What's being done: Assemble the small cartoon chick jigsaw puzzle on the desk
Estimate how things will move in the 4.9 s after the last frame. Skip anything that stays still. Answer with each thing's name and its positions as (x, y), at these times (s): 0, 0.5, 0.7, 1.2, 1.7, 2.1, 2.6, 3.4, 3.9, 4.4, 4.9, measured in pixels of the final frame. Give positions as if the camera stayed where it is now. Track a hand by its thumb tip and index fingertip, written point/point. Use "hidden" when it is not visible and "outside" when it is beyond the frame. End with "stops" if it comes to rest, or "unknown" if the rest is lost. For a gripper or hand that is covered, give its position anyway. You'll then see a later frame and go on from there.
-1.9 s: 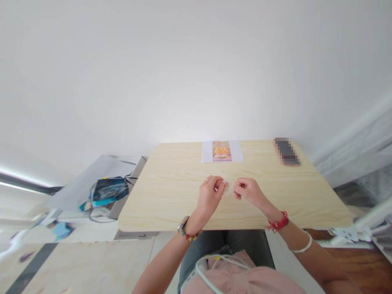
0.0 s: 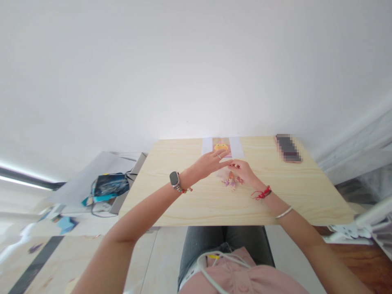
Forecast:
small translucent plastic bag: (224, 172) (223, 160) (224, 162) (220, 162) (220, 167) (197, 162) (171, 149) (175, 147) stops
purple jigsaw piece: hidden hidden hidden hidden hidden (254, 180) (251, 178) (244, 174) (243, 167) stops
left hand: (216, 162)/(235, 161) (217, 171)/(218, 171) (216, 171)/(217, 171) (215, 174)/(214, 176) (216, 182)/(213, 184) (195, 175)/(194, 171) (174, 156)/(166, 150) (228, 182)/(229, 178) (228, 175)/(230, 173) (224, 180)/(226, 178) (236, 179)/(237, 174)
right hand: (229, 167)/(227, 167) (233, 165)/(231, 165) (234, 167)/(232, 167) (232, 174)/(231, 177) (229, 182)/(233, 188) (251, 174)/(249, 171) (250, 181)/(248, 181) (244, 180)/(241, 174) (242, 169)/(242, 170) (249, 181)/(246, 178) (242, 175)/(239, 179)

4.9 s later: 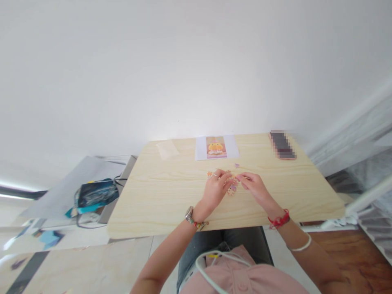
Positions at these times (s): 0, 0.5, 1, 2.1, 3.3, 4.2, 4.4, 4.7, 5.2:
orange jigsaw piece: (233, 177) (202, 171) stops
left hand: (232, 181)/(233, 175) (201, 173)/(201, 171) (202, 179)/(202, 176) (203, 180)/(203, 176) (200, 177)/(199, 176) (198, 172)/(198, 173) (200, 175)/(201, 173) (207, 176)/(209, 174) (206, 176)/(207, 176)
right hand: (238, 176)/(235, 180) (207, 171)/(207, 172) (211, 180)/(212, 182) (212, 177)/(210, 177) (206, 174)/(204, 176) (207, 169)/(208, 172) (211, 174)/(212, 174) (211, 171)/(211, 173) (213, 171)/(214, 174)

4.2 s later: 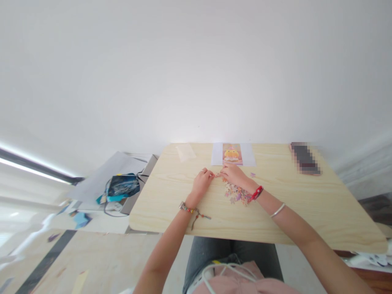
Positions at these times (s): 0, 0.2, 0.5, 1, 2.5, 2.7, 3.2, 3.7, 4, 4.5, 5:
pinkish jigsaw piece: hidden hidden hidden hidden hidden (224, 183) (225, 179) (247, 174) (254, 173) hidden hidden
left hand: (212, 176)/(213, 177) (214, 180)/(215, 178) (221, 181)/(223, 180) (221, 181)/(221, 182) (224, 186)/(224, 184) (222, 187)/(222, 184) (223, 183)/(223, 179) (244, 176)/(244, 175) (252, 174)/(251, 175) (220, 186)/(220, 181) (228, 184)/(226, 183)
right hand: (221, 174)/(222, 177) (225, 180)/(226, 180) (225, 177)/(225, 179) (227, 177)/(228, 180) (230, 184)/(229, 183) (227, 186)/(228, 185) (229, 177)/(229, 182) (251, 175)/(250, 177) (258, 173)/(256, 176) (242, 180)/(239, 181) (231, 181)/(232, 179)

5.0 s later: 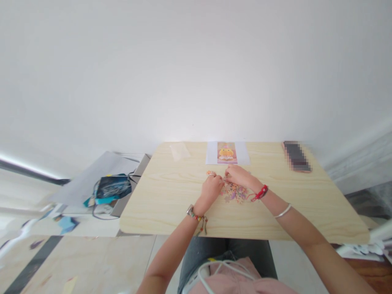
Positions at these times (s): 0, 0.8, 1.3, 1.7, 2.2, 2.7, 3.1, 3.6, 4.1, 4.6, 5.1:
orange jigsaw piece: (224, 180) (244, 172) hidden hidden hidden hidden hidden hidden hidden hidden hidden
orange jigsaw piece: hidden hidden hidden hidden (222, 180) (215, 176) (215, 173) (210, 170) (213, 173) hidden hidden
left hand: (222, 183)/(221, 182) (244, 177)/(244, 172) (235, 173)/(236, 167) (217, 184)/(218, 180) (221, 182)/(221, 180) (214, 179)/(215, 176) (213, 177)/(214, 175) (208, 173)/(209, 172) (215, 189)/(214, 186) (214, 180)/(215, 184) (216, 180)/(217, 180)
right hand: (226, 180)/(227, 178) (247, 175)/(246, 174) (249, 174)/(248, 172) (226, 180)/(226, 181) (224, 180)/(225, 181) (219, 180)/(217, 176) (218, 178)/(216, 176) (211, 174)/(211, 172) (222, 185)/(221, 184) (220, 180)/(218, 178) (223, 180)/(222, 178)

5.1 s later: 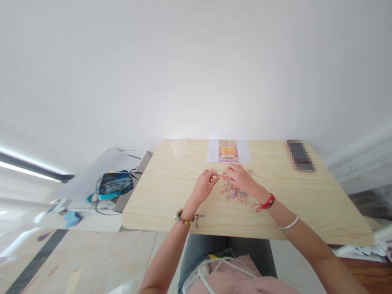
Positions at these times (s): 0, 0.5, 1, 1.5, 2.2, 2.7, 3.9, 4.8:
orange jigsaw piece: (220, 176) (243, 170) (250, 171) (248, 171) hidden hidden hidden hidden
orange jigsaw piece: hidden hidden hidden hidden hidden hidden (228, 178) (209, 171)
left hand: (217, 178)/(218, 178) (240, 173)/(239, 171) (248, 171)/(247, 171) (244, 170)/(244, 170) (213, 170)/(213, 170) (211, 179)/(213, 175) (226, 179)/(227, 177) (207, 175)/(208, 174)
right hand: (224, 178)/(223, 177) (247, 172)/(246, 172) (253, 173)/(252, 172) (251, 172)/(250, 172) (217, 170)/(218, 168) (224, 171)/(223, 171) (232, 177)/(232, 180) (211, 173)/(212, 173)

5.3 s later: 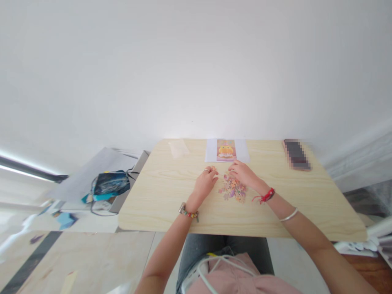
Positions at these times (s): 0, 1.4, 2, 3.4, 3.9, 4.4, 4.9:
left hand: (216, 178)/(218, 175) (234, 173)/(235, 170) (230, 173)/(230, 168) (221, 171)/(221, 171) (208, 174)/(207, 170) (225, 178)/(225, 176) (225, 177)/(224, 176)
right hand: (231, 172)/(229, 173) (240, 173)/(240, 172) (248, 172)/(247, 173) (225, 172)/(224, 170) (221, 173)/(218, 170) (231, 176)/(228, 175) (227, 176)/(228, 177)

